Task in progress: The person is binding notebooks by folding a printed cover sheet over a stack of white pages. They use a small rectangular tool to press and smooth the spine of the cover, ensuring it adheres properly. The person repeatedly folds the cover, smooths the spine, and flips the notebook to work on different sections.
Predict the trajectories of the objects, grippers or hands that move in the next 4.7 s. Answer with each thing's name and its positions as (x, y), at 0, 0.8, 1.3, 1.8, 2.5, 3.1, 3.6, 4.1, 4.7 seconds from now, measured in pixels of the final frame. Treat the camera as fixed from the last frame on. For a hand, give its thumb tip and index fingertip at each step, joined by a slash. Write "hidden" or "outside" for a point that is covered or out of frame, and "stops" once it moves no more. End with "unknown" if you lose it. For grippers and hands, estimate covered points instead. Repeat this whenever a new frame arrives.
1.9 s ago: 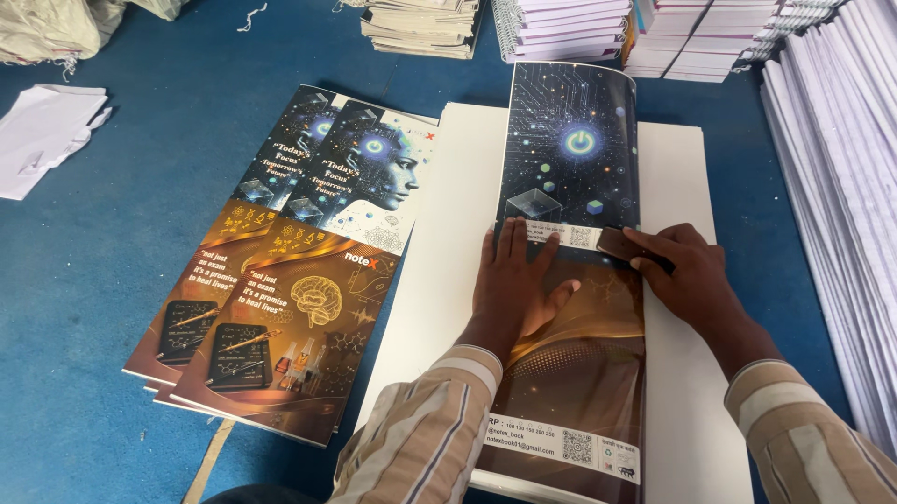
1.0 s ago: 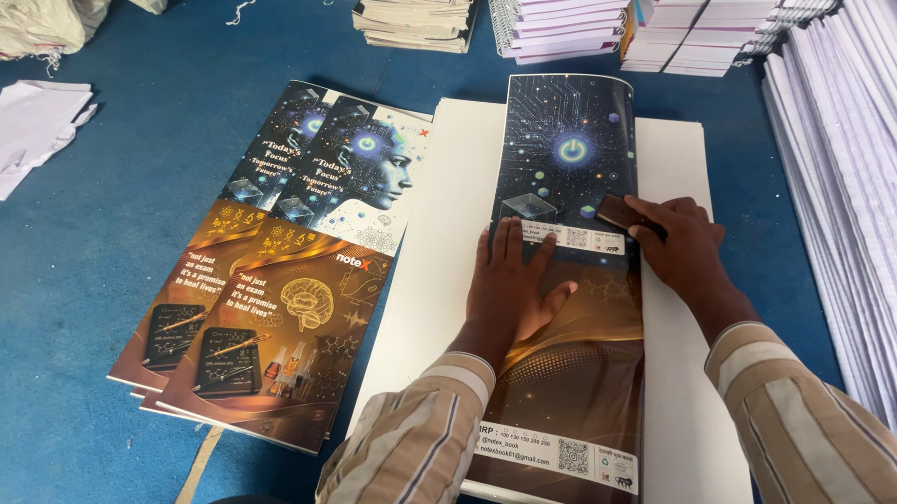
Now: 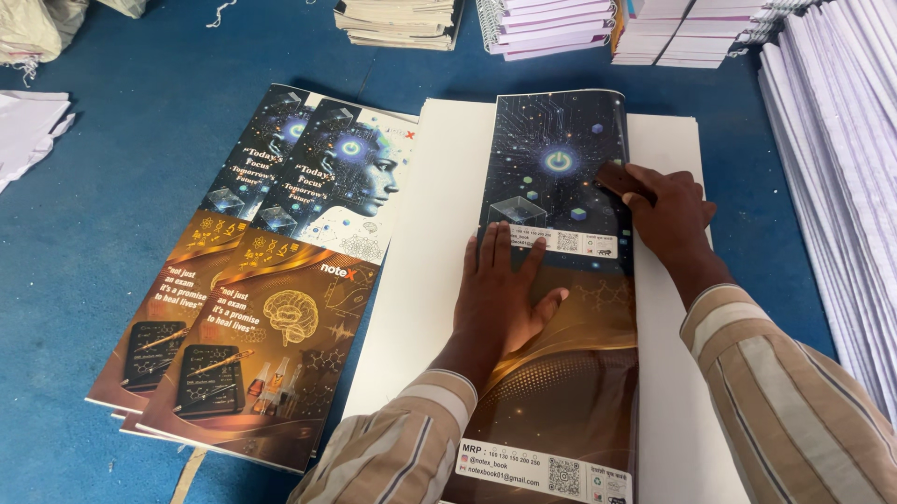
brown rectangular creasing tool: (628, 186) (633, 162) (635, 148) (637, 137) (639, 130) (631, 131) (630, 155) (632, 173) (633, 188)
right hand: (630, 197)/(631, 171) (632, 174)/(637, 148) (632, 158)/(639, 136) (633, 149)/(640, 128) (634, 138)/(644, 119) (628, 143)/(637, 120) (625, 164)/(633, 141) (622, 182)/(632, 160) (623, 201)/(629, 178)

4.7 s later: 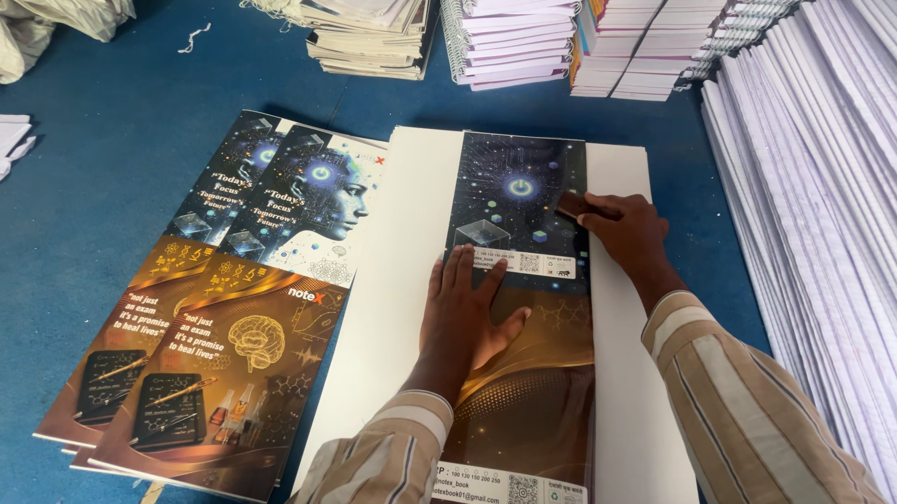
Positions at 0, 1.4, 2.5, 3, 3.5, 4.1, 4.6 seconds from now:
brown rectangular creasing tool: (590, 210) (590, 251) (584, 276) (584, 295) (583, 305) (581, 309) (580, 312)
left hand: (525, 310)/(499, 256) (529, 310)/(501, 257) (522, 303)/(500, 256) (523, 305)/(499, 258) (522, 304)/(497, 257) (520, 308)/(504, 269) (529, 317)/(504, 274)
right hand: (581, 221)/(587, 200) (580, 260)/(584, 236) (575, 288)/(579, 261) (573, 308)/(577, 279) (572, 317)/(575, 290) (572, 322)/(574, 292) (571, 326)/(573, 297)

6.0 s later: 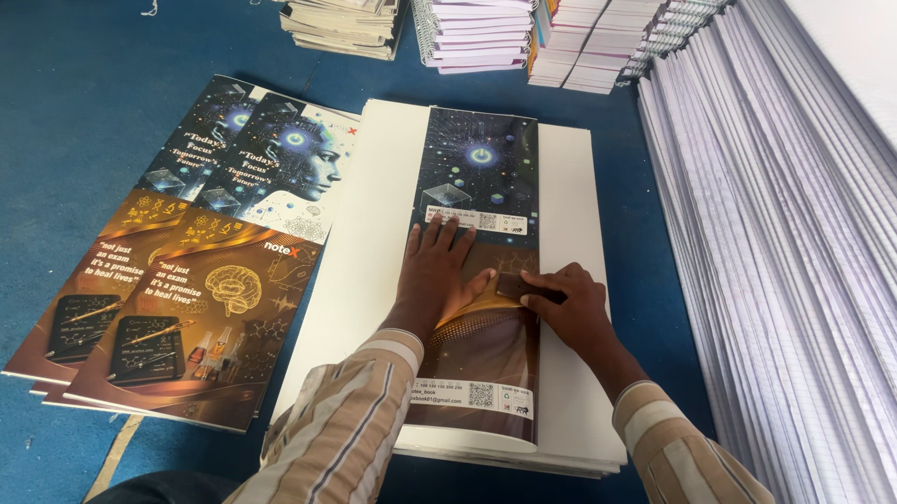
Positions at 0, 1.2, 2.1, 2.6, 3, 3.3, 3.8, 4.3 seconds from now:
brown rectangular creasing tool: (533, 290) (535, 304) (536, 303) (536, 313) (535, 322) (536, 331) (536, 343) (538, 354)
right hand: (524, 303)/(525, 275) (525, 317)/(525, 293) (528, 315)/(526, 290) (527, 325)/(526, 300) (528, 335)/(523, 308) (529, 344)/(523, 319) (530, 355)/(521, 331) (537, 371)/(522, 343)

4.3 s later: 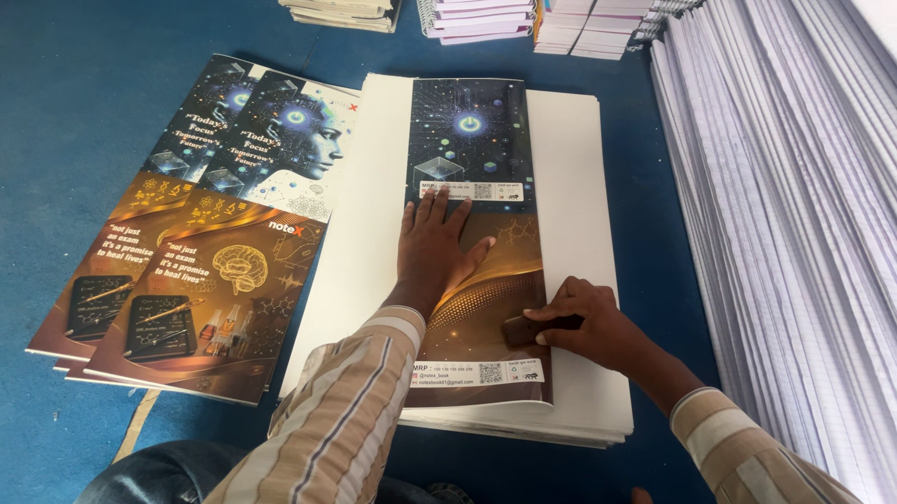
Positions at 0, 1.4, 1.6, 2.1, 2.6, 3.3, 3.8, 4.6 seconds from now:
brown rectangular creasing tool: (541, 328) (549, 370) (551, 378) (555, 386) (558, 392) (543, 358) (537, 322) (543, 272)
right hand: (540, 344)/(525, 317) (547, 385)/(529, 359) (551, 392)/(533, 367) (557, 404)/(537, 382) (558, 410)/(536, 388) (542, 375)/(522, 346) (536, 338)/(525, 313) (539, 282)/(542, 255)

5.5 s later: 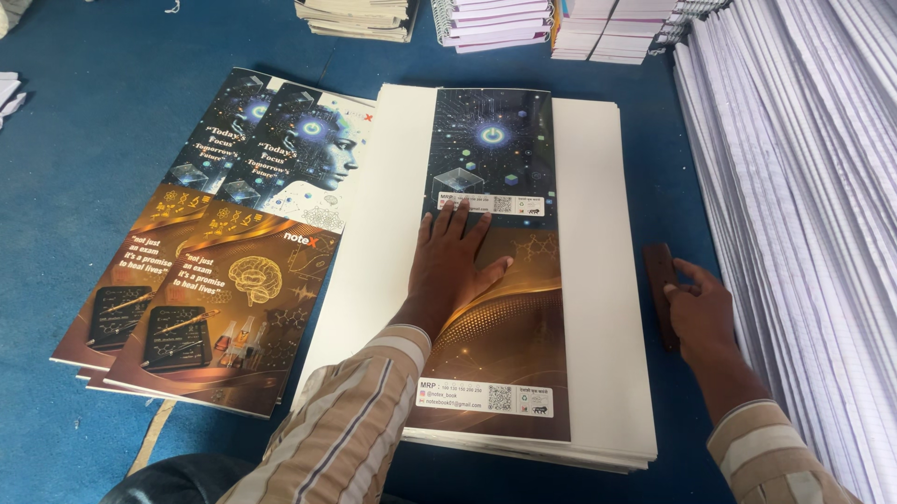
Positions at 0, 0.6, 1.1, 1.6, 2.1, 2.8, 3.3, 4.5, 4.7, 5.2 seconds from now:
folded printed notebook cover: (492, 228) (493, 228) (494, 230) (495, 227) (498, 229) (497, 228) (495, 225) (428, 204) (419, 208) (352, 202)
left hand: (511, 260)/(485, 213) (511, 261)/(485, 213) (512, 261)/(485, 213) (511, 260)/(484, 207) (518, 254)/(487, 230) (571, 245)/(500, 219) (569, 223)/(515, 215) (450, 148)/(434, 152) (435, 143)/(420, 141) (321, 150)/(330, 132)
right hand: (668, 289)/(677, 261) (658, 284)/(673, 264) (574, 280)/(598, 262) (555, 279)/(583, 268) (552, 288)/(553, 273) (550, 280)/(553, 260) (561, 248)/(543, 240) (551, 262)/(533, 274) stops

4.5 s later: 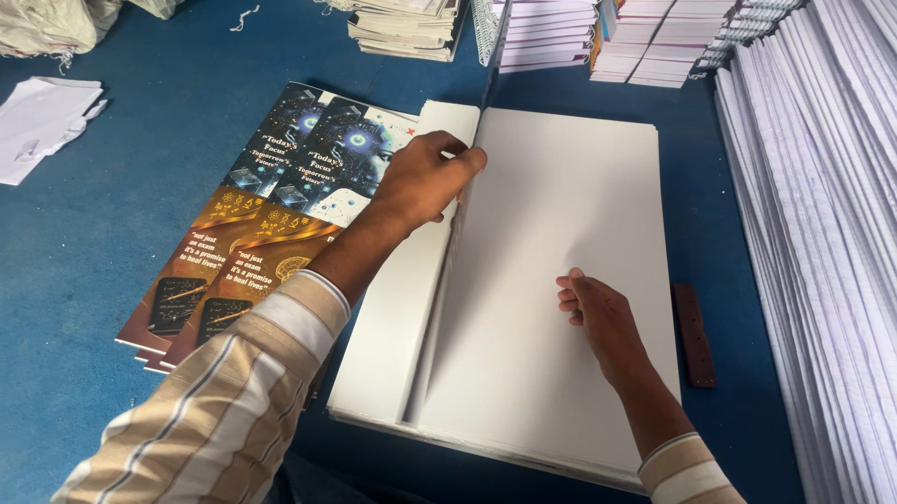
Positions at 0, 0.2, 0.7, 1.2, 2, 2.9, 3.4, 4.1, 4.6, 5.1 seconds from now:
folded printed notebook cover: (457, 210) (449, 213) (384, 205) (302, 183) (268, 187) stops
left hand: (482, 156)/(465, 160) (467, 151)/(452, 149) (358, 155)/(366, 138) (262, 143)/(267, 126) (208, 168)/(211, 144) (202, 177)/(203, 149) (260, 149)/(264, 153) (392, 213)/(390, 211) (426, 260)/(418, 243) (443, 272)/(422, 242)
right hand: (576, 272)/(557, 285) (574, 273)/(557, 287) (571, 276)/(557, 289) (566, 280)/(557, 291) (554, 281)/(555, 288) (555, 281)/(557, 281) (556, 284)/(559, 284) (557, 285)/(559, 284) (556, 288)/(560, 286) (548, 306)/(551, 287)

